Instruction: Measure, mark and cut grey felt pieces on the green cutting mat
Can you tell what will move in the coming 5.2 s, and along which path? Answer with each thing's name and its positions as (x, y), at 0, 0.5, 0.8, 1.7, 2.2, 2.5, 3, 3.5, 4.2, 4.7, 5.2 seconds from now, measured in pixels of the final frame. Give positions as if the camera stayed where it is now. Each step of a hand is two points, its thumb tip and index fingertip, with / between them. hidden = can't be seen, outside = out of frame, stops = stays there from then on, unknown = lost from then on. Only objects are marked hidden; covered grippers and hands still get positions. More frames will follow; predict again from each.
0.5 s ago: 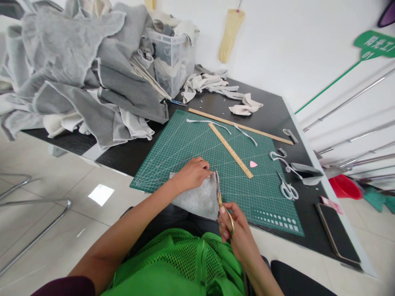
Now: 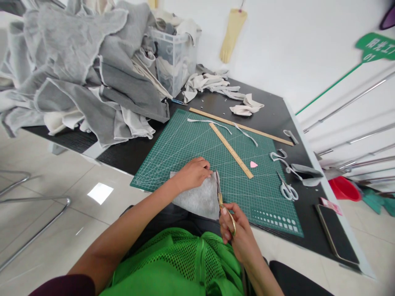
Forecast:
right hand: (222, 208)/(223, 211) (222, 207)/(222, 211) (221, 208)/(221, 211) (218, 201)/(221, 204) (219, 199)/(221, 204) (218, 201)/(221, 204) (219, 201)/(221, 206) stops

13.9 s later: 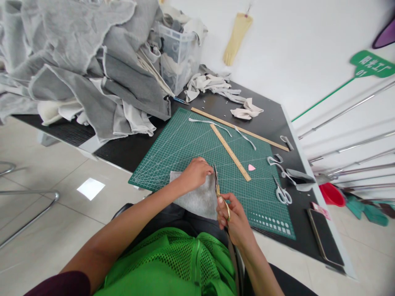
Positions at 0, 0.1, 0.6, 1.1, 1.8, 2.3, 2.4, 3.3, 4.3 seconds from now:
right hand: (219, 197)/(220, 201) (219, 197)/(220, 201) (218, 196)/(220, 200) (218, 195)/(220, 199) (217, 197)/(220, 200) (217, 198)/(220, 200) (218, 196)/(221, 200) (219, 190)/(221, 196) (227, 193)/(227, 197)

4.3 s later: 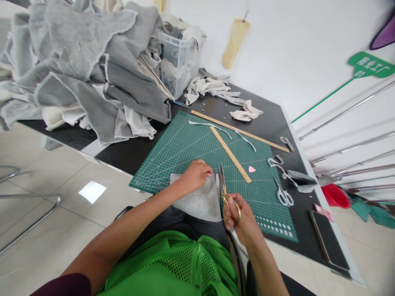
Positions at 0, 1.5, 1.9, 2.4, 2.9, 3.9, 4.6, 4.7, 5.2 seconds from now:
grey felt square: (198, 196) (202, 166) (204, 167) (198, 183) (199, 191) (204, 197) stops
gold-handled scissors: (225, 195) (260, 192) (245, 202) (229, 225) (225, 227) (226, 221) (226, 225) (229, 230) (223, 223)
left hand: (208, 171)/(212, 177) (216, 171)/(218, 152) (219, 170)/(222, 155) (218, 167)/(206, 160) (214, 183)/(212, 170) (211, 217)/(222, 186) (207, 233)/(217, 189) stops
right hand: (227, 194)/(227, 199) (259, 194)/(259, 197) (250, 211)/(242, 203) (238, 241)/(226, 225) (228, 243)/(219, 228) (229, 228)/(223, 229) (228, 236)/(225, 234) (231, 243)/(227, 240) (227, 234)/(222, 232)

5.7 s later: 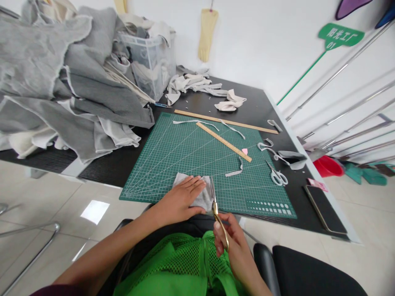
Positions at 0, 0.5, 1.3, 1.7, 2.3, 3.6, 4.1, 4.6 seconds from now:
gold-handled scissors: (216, 212) (216, 215) (212, 216) (213, 218) (210, 216) (217, 226) (214, 218) (216, 218)
left hand: (205, 213)/(208, 185) (203, 203)/(208, 193) (196, 191)/(204, 192) (196, 191)/(204, 193) (197, 195)/(204, 196) (198, 197)/(203, 196) (195, 197)/(203, 196) (196, 198)/(203, 199)
right hand: (217, 223)/(216, 221) (217, 227)/(215, 227) (215, 228)/(214, 227) (216, 227)/(214, 230) (211, 224)/(210, 226) (223, 239)/(220, 240) (217, 230)/(215, 229) (219, 229)/(217, 228)

